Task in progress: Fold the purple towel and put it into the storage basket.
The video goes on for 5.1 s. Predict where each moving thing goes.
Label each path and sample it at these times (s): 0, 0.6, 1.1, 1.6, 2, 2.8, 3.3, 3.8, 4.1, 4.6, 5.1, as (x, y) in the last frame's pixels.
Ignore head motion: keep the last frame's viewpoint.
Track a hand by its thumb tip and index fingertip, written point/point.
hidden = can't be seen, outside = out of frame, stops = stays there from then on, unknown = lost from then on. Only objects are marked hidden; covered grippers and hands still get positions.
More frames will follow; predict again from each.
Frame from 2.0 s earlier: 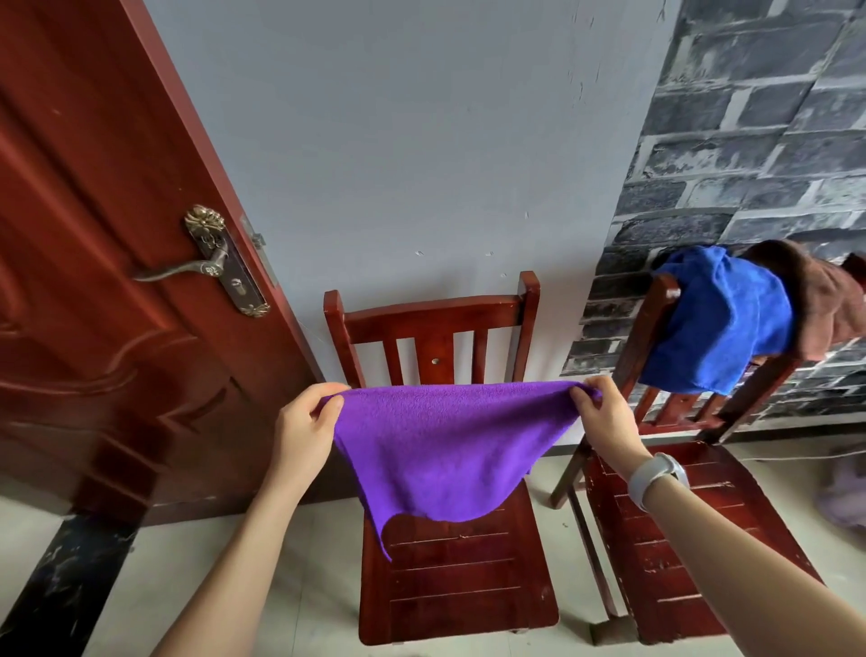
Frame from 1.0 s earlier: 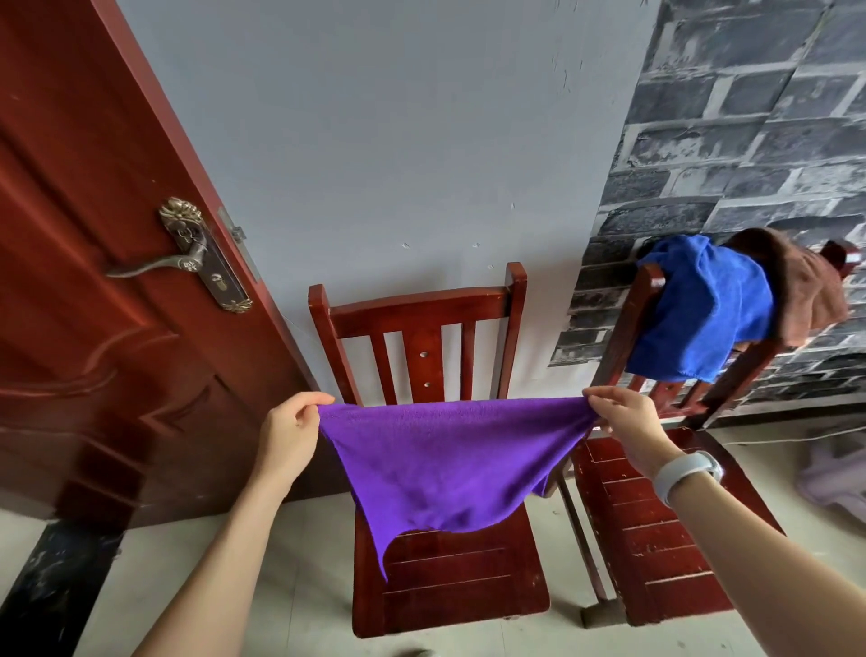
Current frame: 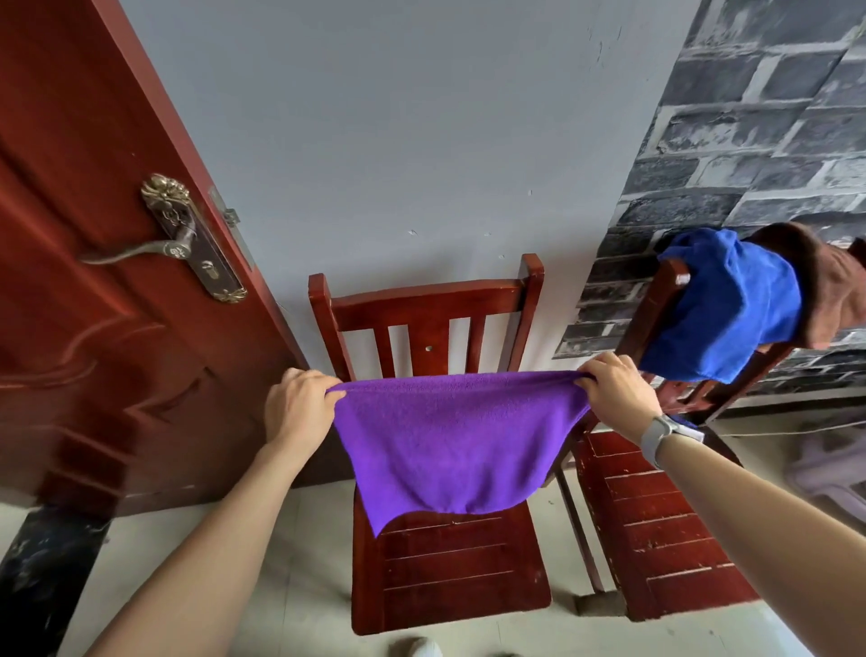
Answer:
purple towel: (453, 442) (439, 435) (446, 536) (443, 538) (448, 536) (449, 534) (447, 532) (454, 534) (469, 473) (468, 403) (458, 426)
left hand: (339, 381)/(334, 376) (334, 458)/(331, 456) outside/(348, 646) (379, 543)/(384, 534) (394, 491)/(393, 484) (390, 483)/(387, 481) (380, 502)/(373, 496) (376, 493)/(355, 496) (368, 465)/(365, 458) (359, 385)/(359, 381) (347, 372)/(355, 369)
right hand: (578, 373)/(574, 370) (565, 450)/(556, 435) (550, 627)/(550, 624) (515, 551)/(505, 540) (500, 486)/(498, 475) (503, 466)/(502, 466) (521, 470)/(522, 472) (554, 478)/(558, 476) (585, 440)/(582, 440) (603, 385)/(600, 381) (588, 380)/(581, 377)

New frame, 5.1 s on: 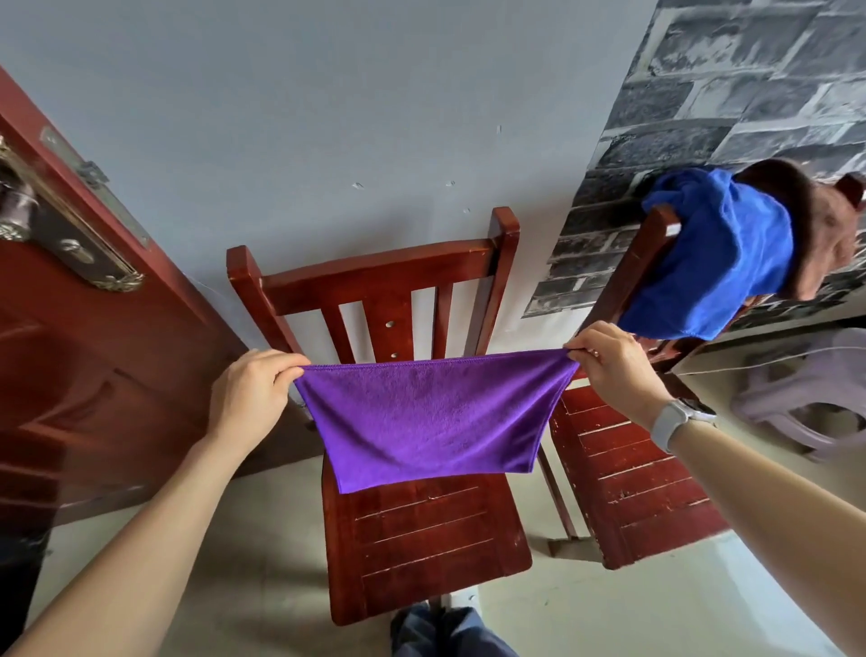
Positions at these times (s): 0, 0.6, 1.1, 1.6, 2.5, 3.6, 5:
purple towel: (433, 417) (415, 415) (423, 513) (414, 485) (390, 381) (415, 475) (423, 502)
left hand: (292, 367)/(302, 361) (298, 457)/(304, 457) (333, 639)/(341, 637) (324, 516)/(326, 511) (269, 377)/(275, 374) (320, 566)/(327, 568) (385, 590)/(396, 564)
right hand: (577, 352)/(568, 348) (536, 412)/(535, 414) (533, 585)/(527, 586) (516, 476)/(512, 472) (513, 334)/(505, 331) (526, 506)/(522, 504) (470, 555)/(458, 541)

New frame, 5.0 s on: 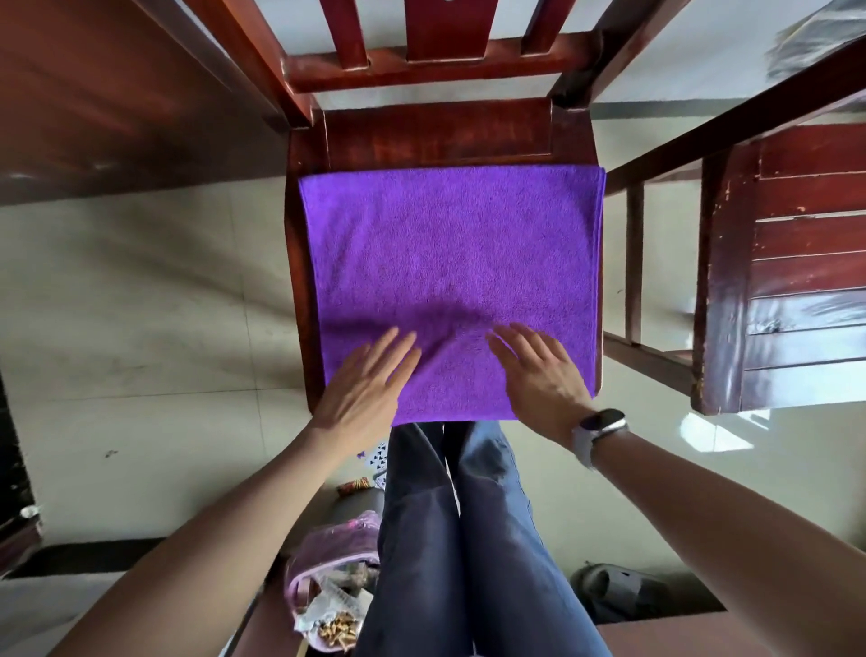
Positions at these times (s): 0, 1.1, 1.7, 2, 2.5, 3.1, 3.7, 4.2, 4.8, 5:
purple towel: (456, 287) (450, 304) (453, 303) (450, 303) (458, 244) (451, 295) (456, 319) (453, 323) (452, 311) (454, 313)
left hand: (383, 398)/(403, 363) (344, 324)/(344, 309) (352, 205)/(342, 175) (342, 193)/(338, 188) (289, 104)/(266, 100) (316, 343)/(319, 337) (318, 410)/(331, 405) (331, 340)/(306, 329) (300, 242)/(291, 246) (320, 259)/(300, 238)
right hand: (519, 379)/(499, 351) (578, 310)/(567, 293) (561, 189)/(562, 168) (581, 185)/(574, 185) (634, 80)/(635, 80) (607, 317)/(604, 308) (603, 390)/(585, 373) (549, 360)/(531, 326) (441, 300)/(428, 258) (450, 295)/(434, 253)

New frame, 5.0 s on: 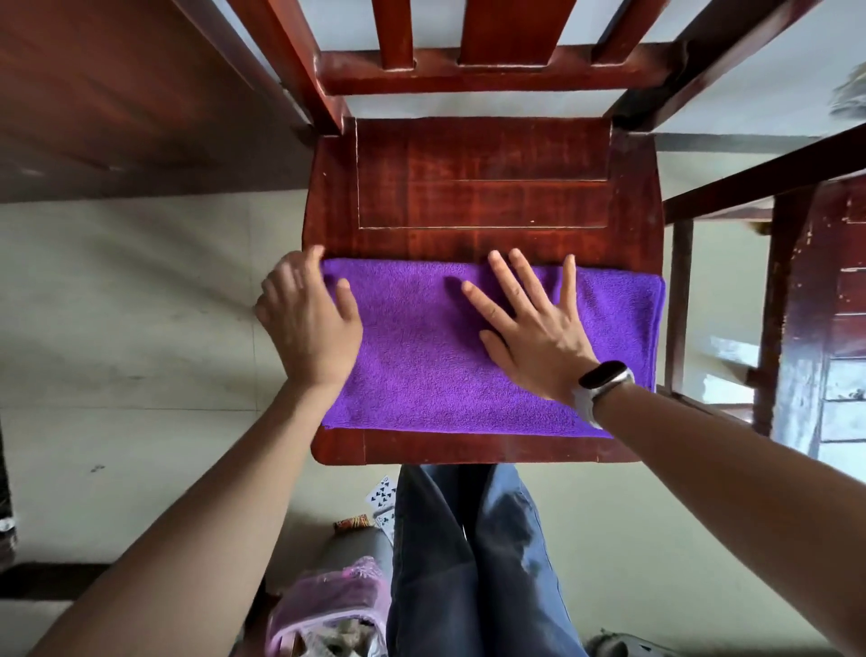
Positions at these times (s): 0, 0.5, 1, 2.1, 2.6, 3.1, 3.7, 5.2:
purple towel: (487, 348) (485, 344) (486, 349) (490, 347) (408, 338) (392, 358) (391, 336) (479, 301)
left hand: (337, 276)/(316, 250) (393, 365)/(381, 314) (405, 308)/(385, 257) (467, 317)/(478, 302) (410, 382)/(365, 348) (326, 402)/(322, 401) (367, 360)/(349, 307) (453, 283)/(456, 231)
right hand: (484, 327)/(469, 277) (562, 307)/(563, 259) (637, 284)/(635, 267) (557, 318)/(598, 321) (414, 255)/(411, 221) (329, 264)/(325, 247) (411, 325)/(400, 271) (513, 297)/(528, 253)

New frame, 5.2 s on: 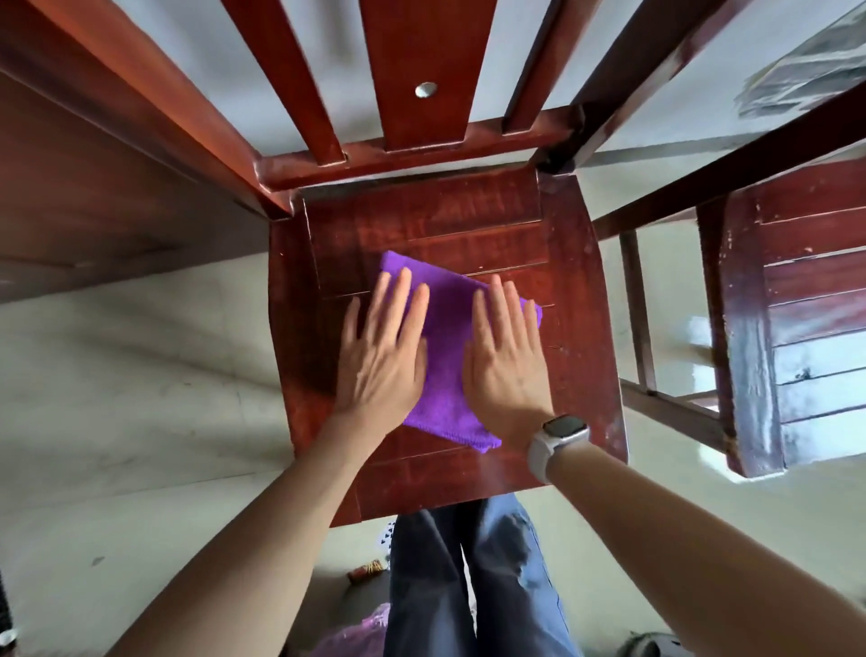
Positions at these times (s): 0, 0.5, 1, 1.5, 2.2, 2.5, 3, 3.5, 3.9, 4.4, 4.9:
purple towel: (447, 352) (445, 351) (442, 354) (449, 362) outside outside outside outside outside outside outside
left hand: (420, 341)/(415, 292) (415, 345)/(404, 296) (376, 306)/(366, 290) (383, 323)/(384, 311) outside outside unknown
right hand: (475, 345)/(483, 302) (515, 414)/(534, 378) (510, 344)/(516, 352) (516, 353)/(523, 364) outside outside unknown

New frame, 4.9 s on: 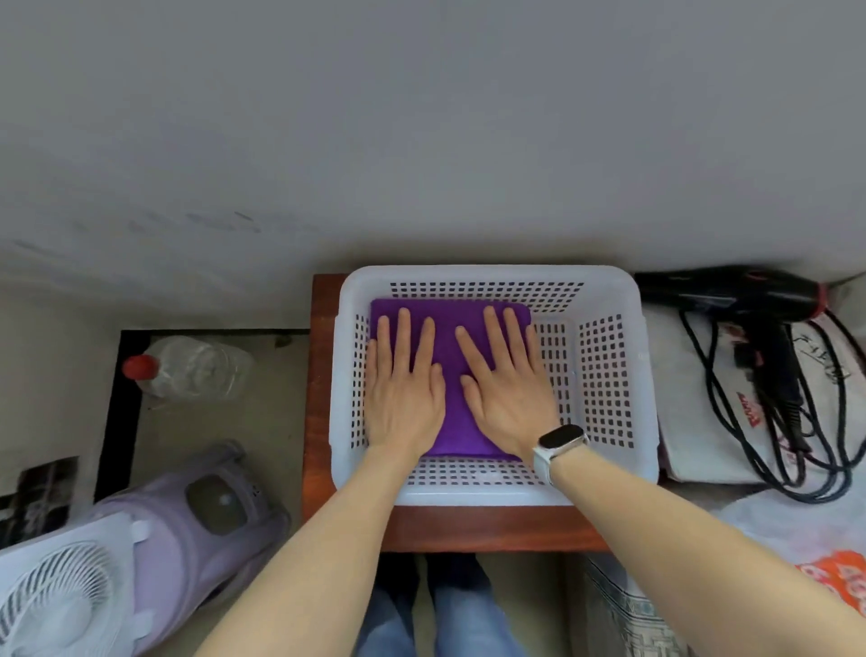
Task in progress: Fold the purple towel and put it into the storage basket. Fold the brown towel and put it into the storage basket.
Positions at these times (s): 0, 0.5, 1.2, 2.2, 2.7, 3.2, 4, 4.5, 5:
purple towel: (451, 377) (455, 398) hidden hidden hidden hidden hidden hidden hidden
left hand: (433, 365)/(419, 322) (415, 369)/(409, 324) outside unknown
right hand: (466, 376)/(467, 333) (476, 362)/(470, 332) outside unknown

